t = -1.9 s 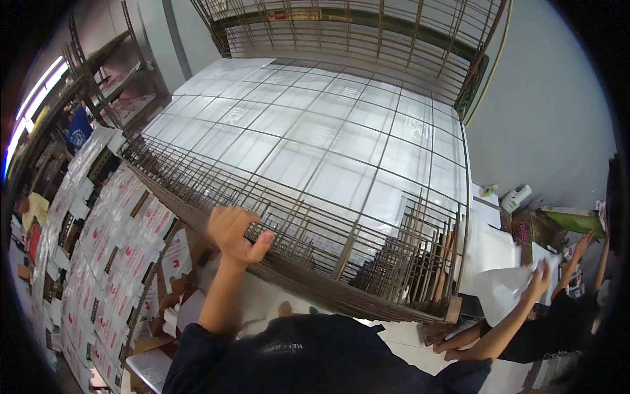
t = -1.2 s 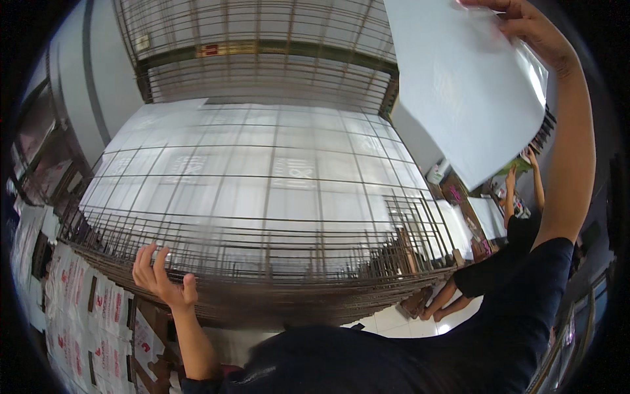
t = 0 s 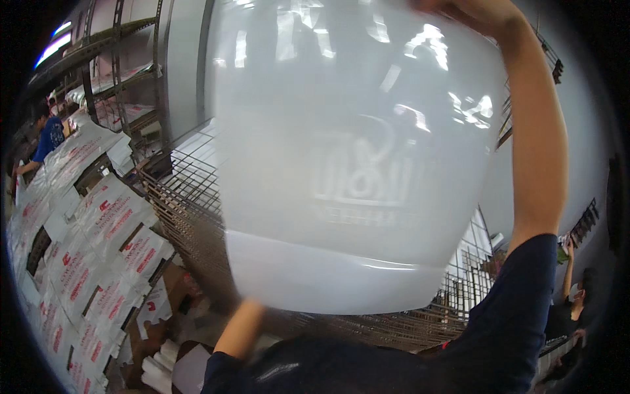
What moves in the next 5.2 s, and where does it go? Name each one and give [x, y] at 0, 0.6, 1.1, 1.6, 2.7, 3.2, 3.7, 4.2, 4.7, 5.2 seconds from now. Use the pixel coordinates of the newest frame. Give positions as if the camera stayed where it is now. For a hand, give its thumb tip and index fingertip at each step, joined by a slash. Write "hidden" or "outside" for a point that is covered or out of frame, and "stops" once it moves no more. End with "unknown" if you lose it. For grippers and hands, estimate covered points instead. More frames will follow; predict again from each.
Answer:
translucent plastic bag with white logo: [349, 158] [255, 116] [337, 137] [341, 129] [344, 134] stops
left hand: [299, 259]/[281, 243] [308, 267]/[289, 246] [317, 268]/[298, 247] [320, 268]/[302, 246] [314, 268]/[295, 247] [310, 267]/[293, 245] [296, 267]/[271, 245] [302, 259]/[280, 256] [285, 256]/[266, 256] [288, 256]/[274, 253]
right hand: [425, 11]/outside [355, 58]/[339, 46] [402, 148]/[399, 148] [404, 150]/[403, 149] [409, 131]/[416, 127] [521, 116]/[518, 96] [492, 304]/[501, 288] [480, 321]/[485, 318] [478, 325]/[483, 327] [476, 327]/[480, 326]

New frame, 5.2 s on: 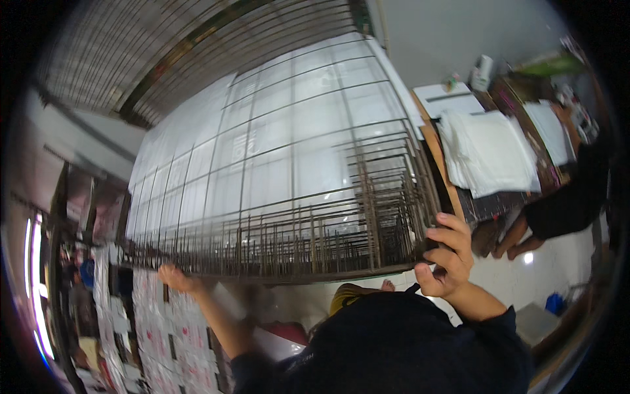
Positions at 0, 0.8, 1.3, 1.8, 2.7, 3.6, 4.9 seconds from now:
left hand: [175, 267]/[178, 265] [185, 253]/[186, 261] [186, 251]/[187, 260] [187, 248]/[188, 257] [183, 257]/[185, 268] [177, 268]/[180, 268] [173, 266]/[166, 259]
right hand: [414, 264]/[430, 256] [447, 237]/[447, 231] [442, 239]/[448, 233] [436, 242]/[445, 232] [446, 245]/[453, 233] [409, 275]/[434, 256] [475, 183]/[480, 175]

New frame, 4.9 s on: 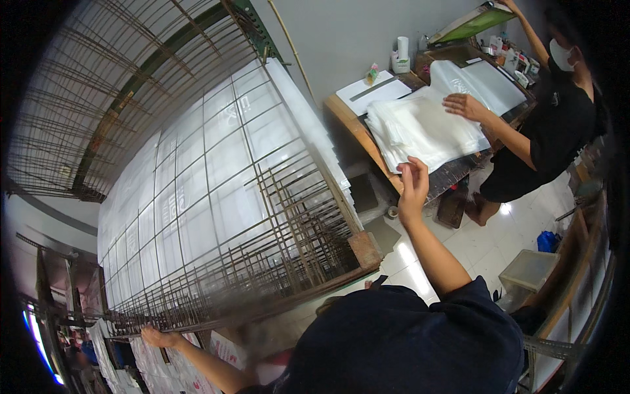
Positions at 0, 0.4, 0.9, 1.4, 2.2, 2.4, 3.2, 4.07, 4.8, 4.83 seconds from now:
translucent plastic bag with white logo: [455, 98] [455, 98] [426, 125] [430, 127] outside [128, 71] [179, 137] [174, 138] [181, 131] [182, 130]
left hand: [154, 327]/[147, 322] [152, 329]/[154, 328] [154, 328]/[153, 328] [158, 330]/[163, 332] [157, 319]/[162, 325] stops
right hand: [405, 168]/[409, 158] [438, 170]/[427, 168] [440, 159]/[436, 167] [464, 156]/[466, 160] unknown

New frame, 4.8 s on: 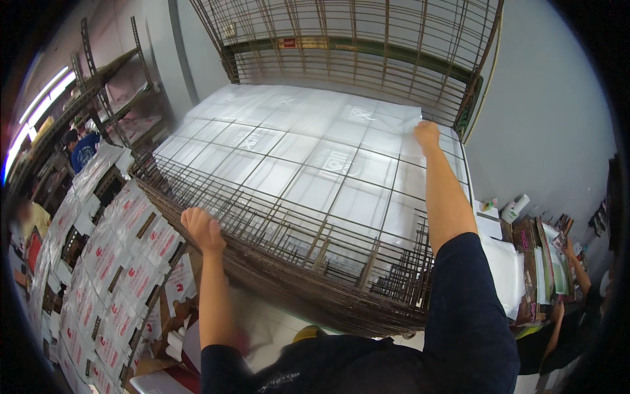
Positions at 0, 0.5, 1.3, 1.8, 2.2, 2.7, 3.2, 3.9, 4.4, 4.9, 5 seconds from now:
left hand: [216, 218]/[210, 224] [212, 217]/[209, 223] [193, 218]/[190, 211] [196, 209]/[193, 204] [190, 212]/[187, 210] [188, 211]/[186, 208] [189, 212]/[188, 211] [192, 211]/[191, 213] [188, 213]/[185, 207] [176, 207]/[174, 196] [178, 204]/[178, 196]
right hand: [414, 129]/[418, 124] [418, 65]/[425, 53] [437, 334]/[452, 309] [427, 315]/[450, 308] [426, 315]/[451, 309] [428, 316]/[452, 308] [428, 316]/[452, 309] [440, 331]/[464, 308] [494, 295]/[490, 284] [447, 303]/[442, 306] [442, 307]/[437, 310]

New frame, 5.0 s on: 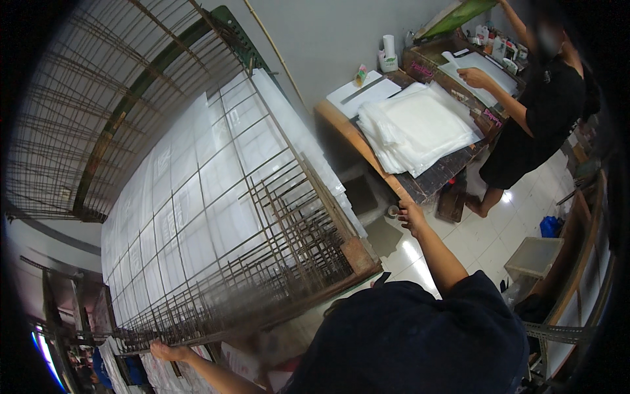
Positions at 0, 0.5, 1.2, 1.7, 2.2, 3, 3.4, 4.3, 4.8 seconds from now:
translucent plastic bag with white logo: [472, 79] [472, 79] [412, 128] [436, 99] outside [71, 263] [86, 283] [122, 289] [123, 286]
left hand: [157, 344]/[154, 339] [159, 343]/[159, 343] [163, 346]/[155, 346] [166, 342]/[171, 347] [169, 334]/[168, 339] [170, 333]/[150, 331] [169, 337]/[151, 335] [173, 341]/[158, 335] [173, 344]/[159, 338]
right hand: [400, 201]/[399, 206] [449, 173]/[433, 167] [439, 158]/[436, 162] [461, 40]/[474, 41] unknown

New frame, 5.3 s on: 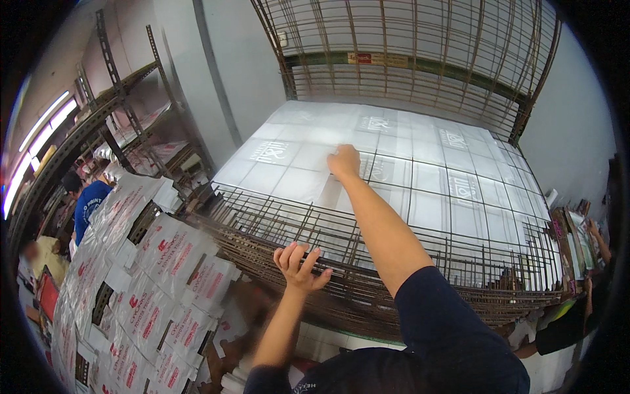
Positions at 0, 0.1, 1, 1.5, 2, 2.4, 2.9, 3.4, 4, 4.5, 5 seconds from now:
translucent plastic bag with white logo: hidden hidden hidden hidden hidden hidden [600, 243] [600, 243] [578, 249] [566, 254] [587, 250]
left hand: [330, 269]/[317, 250] [331, 268]/[318, 250] [331, 267]/[317, 250] [331, 266]/[318, 249] [333, 267]/[313, 246] [324, 270]/[295, 245] [474, 294]/[453, 268] [467, 290]/[437, 277] [460, 291]/[426, 283] [471, 291]/[440, 287] [483, 285]/[464, 270]
right hand: [330, 157]/[337, 153] [331, 157]/[337, 154] [333, 158]/[338, 154] [331, 159]/[338, 150] [342, 100]/[356, 87] [547, 94]/[541, 76] [552, 310]/[552, 310] [532, 300]/[528, 296] [529, 283]/[526, 285] [547, 285]/[546, 291] unknown

